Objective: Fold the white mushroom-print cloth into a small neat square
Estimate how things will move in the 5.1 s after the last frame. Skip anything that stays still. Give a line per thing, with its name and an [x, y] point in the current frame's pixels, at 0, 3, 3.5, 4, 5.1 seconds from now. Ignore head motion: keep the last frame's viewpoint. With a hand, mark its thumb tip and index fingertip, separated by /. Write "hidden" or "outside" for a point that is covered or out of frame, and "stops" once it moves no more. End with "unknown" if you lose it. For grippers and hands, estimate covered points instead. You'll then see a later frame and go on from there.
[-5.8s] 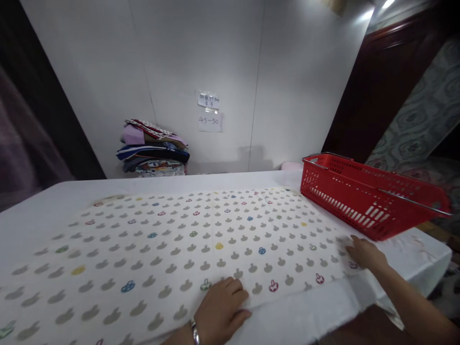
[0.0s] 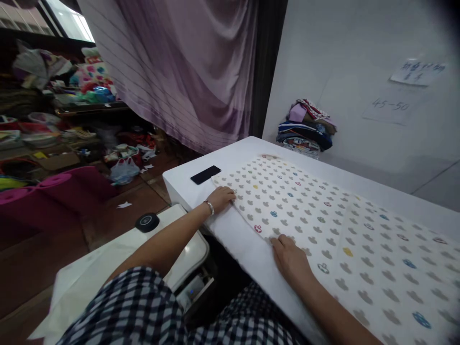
white mushroom-print cloth: [338, 228] [344, 229] [345, 228] [345, 227] [321, 225]
left hand: [228, 200]/[235, 200] [230, 169]/[222, 167] unknown
right hand: [277, 248]/[273, 247] [263, 264]/[262, 236] [264, 272]/[263, 238] [265, 269]/[261, 240] [294, 182]/[293, 181]

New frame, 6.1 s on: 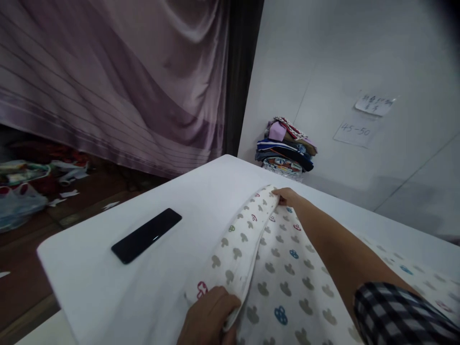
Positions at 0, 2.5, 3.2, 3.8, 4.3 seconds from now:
white mushroom-print cloth: [291, 273] outside outside hidden outside
left hand: [231, 313]/[239, 314] outside outside outside outside
right hand: [273, 189]/[273, 192] outside unknown

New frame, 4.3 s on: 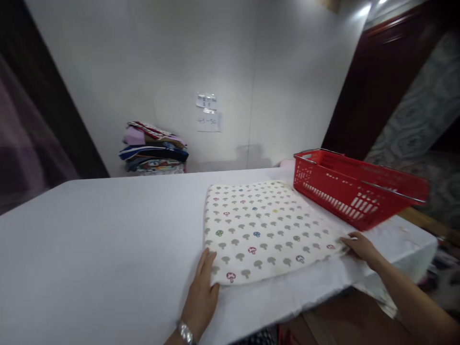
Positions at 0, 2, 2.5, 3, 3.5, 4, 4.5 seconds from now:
white mushroom-print cloth: [260, 225] [236, 234] [213, 140] [183, 203] [183, 231] [185, 231] [187, 226]
left hand: [211, 283]/[215, 253] [102, 280]/[109, 256] [121, 87]/[118, 94] [86, 236]/[98, 229] [41, 331]/[71, 306] [47, 330]/[71, 312] unknown

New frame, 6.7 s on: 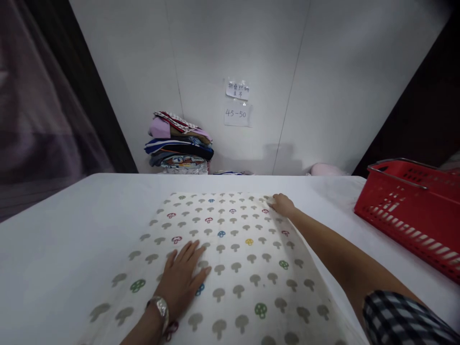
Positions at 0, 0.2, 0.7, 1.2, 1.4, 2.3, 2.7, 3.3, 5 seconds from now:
right hand: [271, 205]/[273, 200] [271, 204]/[275, 199] [276, 198]/[279, 197] [275, 193]/[279, 198] [276, 192]/[279, 197] [248, 201]/[249, 193] [259, 203]/[262, 194] [268, 222]/[270, 211] [331, 314]/[333, 292]

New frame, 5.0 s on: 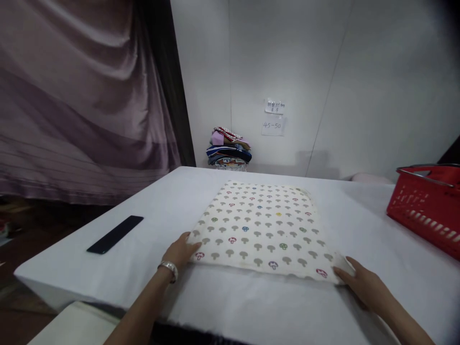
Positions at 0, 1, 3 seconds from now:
left hand: [197, 241]/[190, 234] [187, 257]/[190, 247] [178, 243]/[181, 234]
right hand: [336, 265]/[345, 261] [341, 265]/[341, 255] [332, 268]/[333, 253]

